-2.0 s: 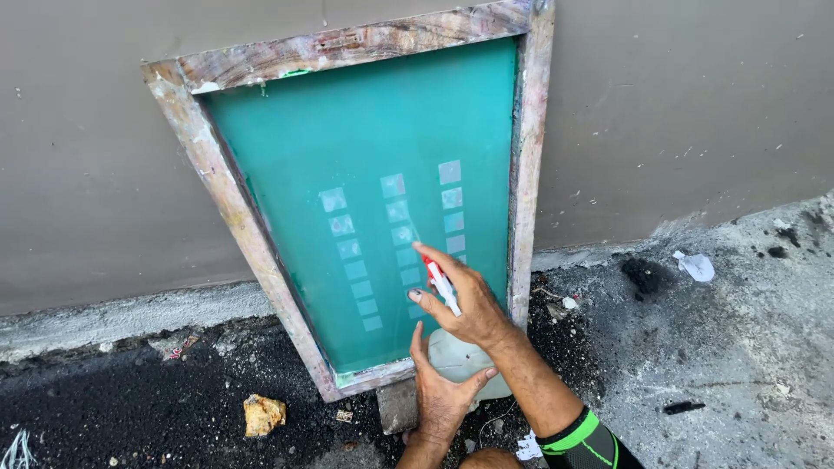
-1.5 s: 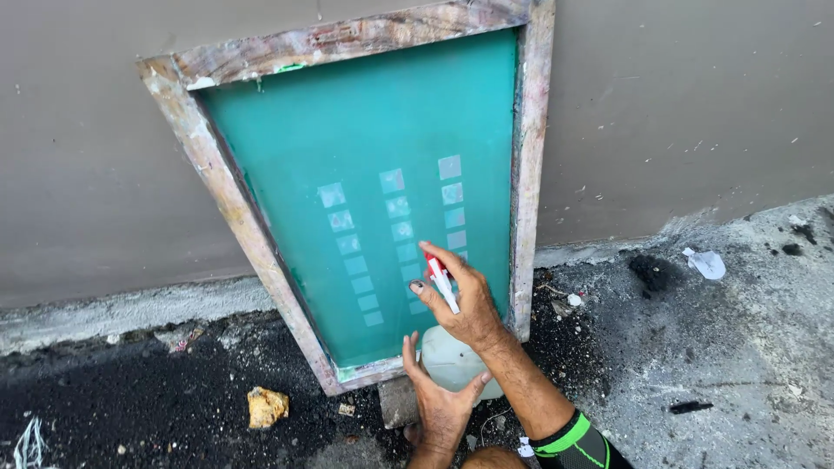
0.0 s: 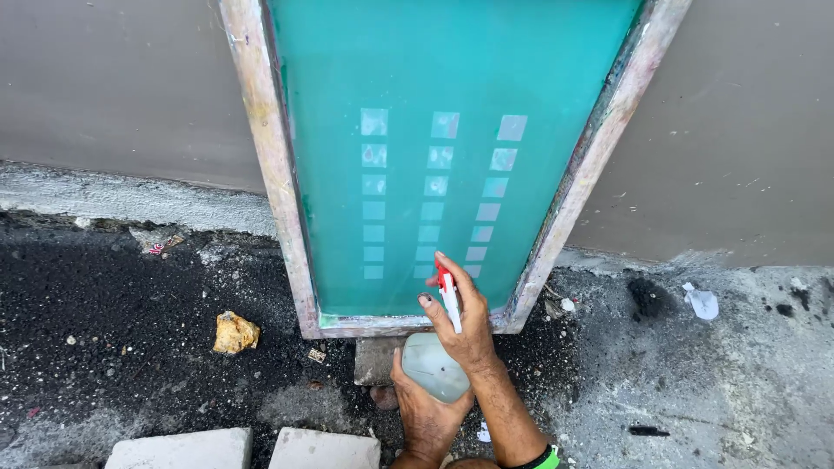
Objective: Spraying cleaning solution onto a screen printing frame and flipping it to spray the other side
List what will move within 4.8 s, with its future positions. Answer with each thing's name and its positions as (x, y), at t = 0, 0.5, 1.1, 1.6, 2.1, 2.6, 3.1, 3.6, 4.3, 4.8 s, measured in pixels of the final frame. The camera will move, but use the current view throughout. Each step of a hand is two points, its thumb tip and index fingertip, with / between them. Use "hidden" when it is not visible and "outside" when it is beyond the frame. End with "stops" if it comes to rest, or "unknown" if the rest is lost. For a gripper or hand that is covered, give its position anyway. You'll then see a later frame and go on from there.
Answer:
translucent spray bottle with red and white trigger: (435, 361) (429, 364) (438, 357) (439, 356) (439, 361) (465, 361) (471, 358) (472, 358) (474, 356) (478, 358)
left hand: (474, 385)/(395, 352) (463, 390)/(391, 354) (468, 387)/(401, 347) (471, 390)/(405, 349) (471, 394)/(405, 352) (491, 397)/(427, 347) (499, 392)/(430, 344) (499, 391)/(432, 346) stops
right hand: (425, 296)/(437, 257) (423, 308)/(457, 260) (439, 296)/(452, 301) (444, 295)/(452, 307) (440, 298)/(449, 304) (478, 303)/(485, 294) (482, 298)/(488, 302) (481, 297)/(490, 305) (482, 296)/(490, 288) (486, 298)/(492, 301)

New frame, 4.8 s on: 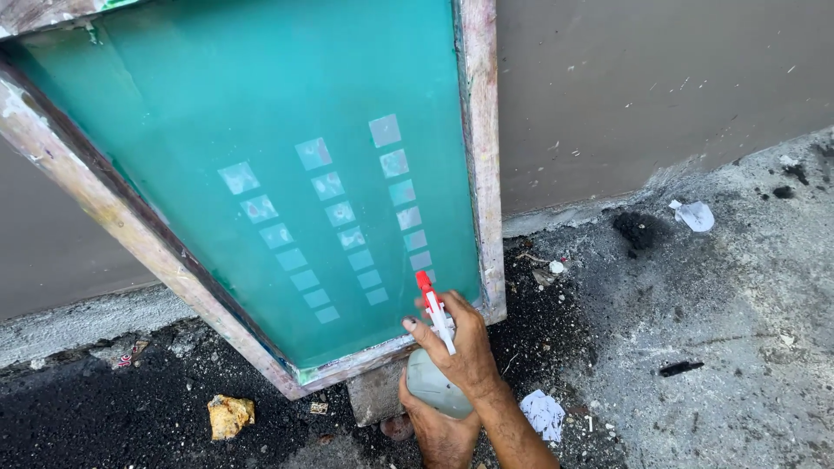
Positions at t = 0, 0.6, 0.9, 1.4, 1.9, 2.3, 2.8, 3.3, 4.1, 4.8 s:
translucent spray bottle with red and white trigger: (435, 377) (439, 377) (445, 380) (441, 382) (442, 384) (446, 386) (443, 391) (444, 392) (451, 399) hidden
left hand: (477, 395)/(402, 372) (482, 397)/(405, 372) (487, 403)/(410, 372) (480, 404)/(407, 377) (481, 407)/(409, 381) (488, 408)/(413, 381) (484, 411)/(412, 387) (490, 410)/(415, 387) (493, 418)/(422, 389) outside/(490, 402)
right hand: (409, 318)/(422, 318) (411, 319)/(423, 308) (423, 316)/(434, 304) (421, 321)/(430, 321) (423, 323)/(441, 329) (422, 326)/(433, 315) (416, 332)/(431, 332) (416, 328)/(438, 340) (427, 333)/(440, 335) (427, 347)/(436, 318)

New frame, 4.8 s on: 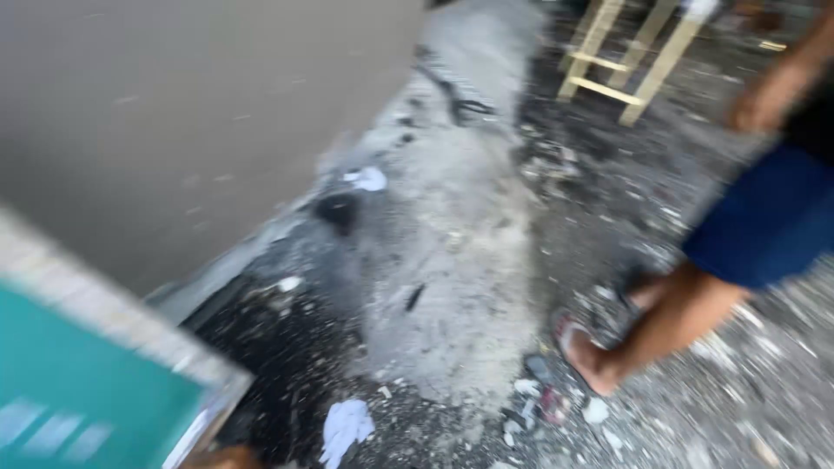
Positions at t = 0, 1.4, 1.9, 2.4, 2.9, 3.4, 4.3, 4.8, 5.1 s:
translucent spray bottle with red and white trigger: hidden (336, 444) (344, 448) (346, 447) (357, 450) (366, 441) (322, 463) (317, 462) (313, 467)
left hand: (417, 451)/(348, 409) (292, 381)/(288, 399) (300, 393)/(292, 413) (293, 389)/(292, 412) (308, 384)/(305, 408) (320, 389)/(310, 403) (257, 427)/(258, 441) (255, 424)/(250, 435) (252, 431)/(215, 421)
right hand: (248, 401)/(249, 356) outside/(341, 404) outside/(346, 410) outside/(351, 407) outside/(358, 416) outside/(368, 407) outside/(323, 422) outside/(318, 421) outside/(314, 423)

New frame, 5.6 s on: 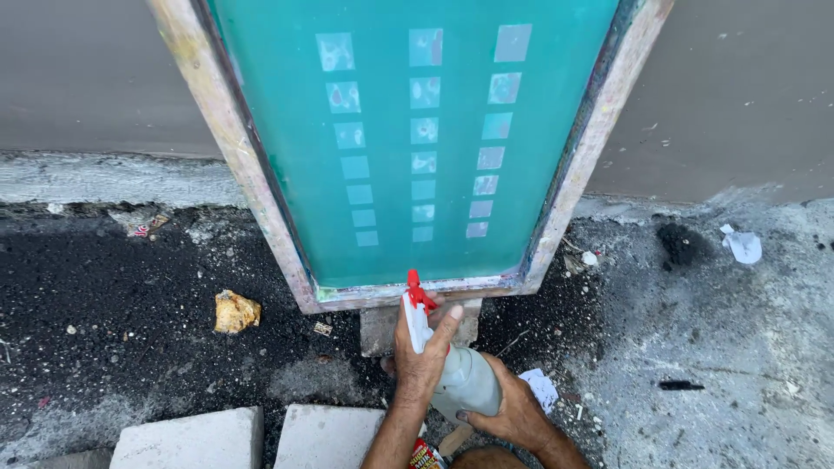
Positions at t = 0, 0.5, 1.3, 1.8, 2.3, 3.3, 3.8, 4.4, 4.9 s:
left hand: (456, 311)/(430, 286) (456, 313)/(438, 301) (462, 318)/(452, 322) (459, 317)/(449, 327) (462, 319)/(452, 329) (449, 322)/(439, 330) (459, 321)/(446, 327) (459, 321)/(450, 326) (450, 319)/(441, 328)

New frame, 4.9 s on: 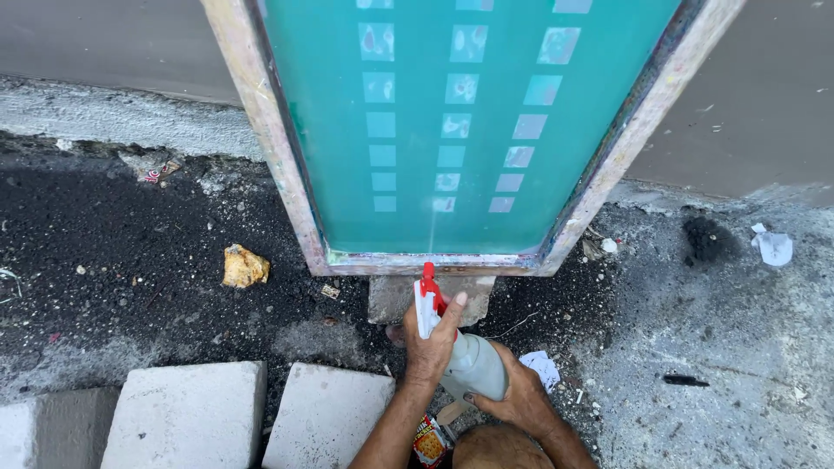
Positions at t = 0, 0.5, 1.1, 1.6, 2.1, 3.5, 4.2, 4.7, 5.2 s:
translucent spray bottle with red and white trigger: (470, 363) (440, 360) (432, 356) (429, 354) (429, 351) (427, 358) (426, 348) stops
left hand: (463, 297)/(452, 305) (421, 299)/(415, 301) (411, 291)/(405, 300) (409, 290)/(399, 295) (409, 289)/(401, 285) (403, 291)/(400, 302) (407, 282)/(398, 283) (421, 285)/(409, 276) (421, 288)/(407, 277)
right hand: (473, 399)/(485, 340) (452, 398)/(462, 337) (443, 393)/(455, 332) (440, 394)/(450, 331) (440, 390)/(449, 329) (441, 396)/(448, 336) (433, 384)/(444, 324) stops

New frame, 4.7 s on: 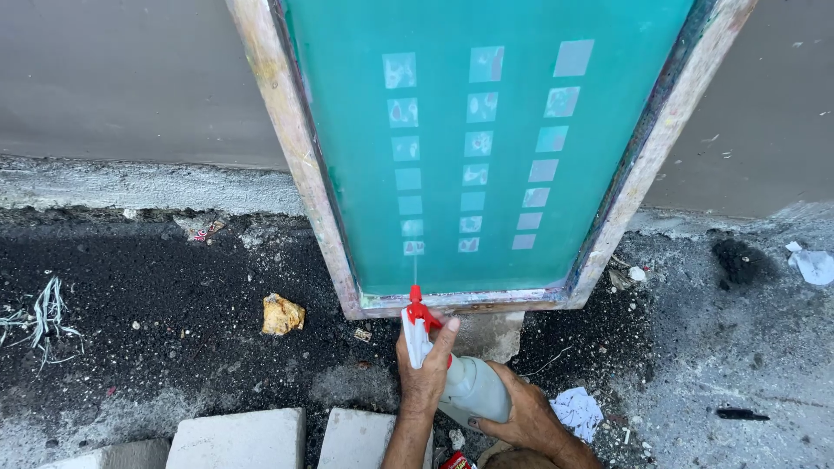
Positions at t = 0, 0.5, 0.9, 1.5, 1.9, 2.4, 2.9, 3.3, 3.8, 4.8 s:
translucent spray bottle with red and white trigger: (468, 386) (465, 386) (461, 385) (460, 379) (465, 383) (429, 370) (421, 375) (426, 372) stops
left hand: (454, 322)/(441, 315) (455, 325)/(440, 315) (441, 320)/(435, 331) (443, 316)/(433, 324) (443, 321)/(437, 322) (507, 387)/(440, 300) (435, 399)/(404, 349) (443, 395)/(413, 343) stops
right hand: (475, 421)/(482, 361) (475, 425)/(482, 364) (473, 424)/(477, 361) (469, 414)/(475, 354) (469, 419)/(478, 356) (417, 351)/(448, 291) (398, 314)/(411, 282) (411, 295)/(428, 314) (414, 294)/(431, 312) (408, 295)/(424, 308)

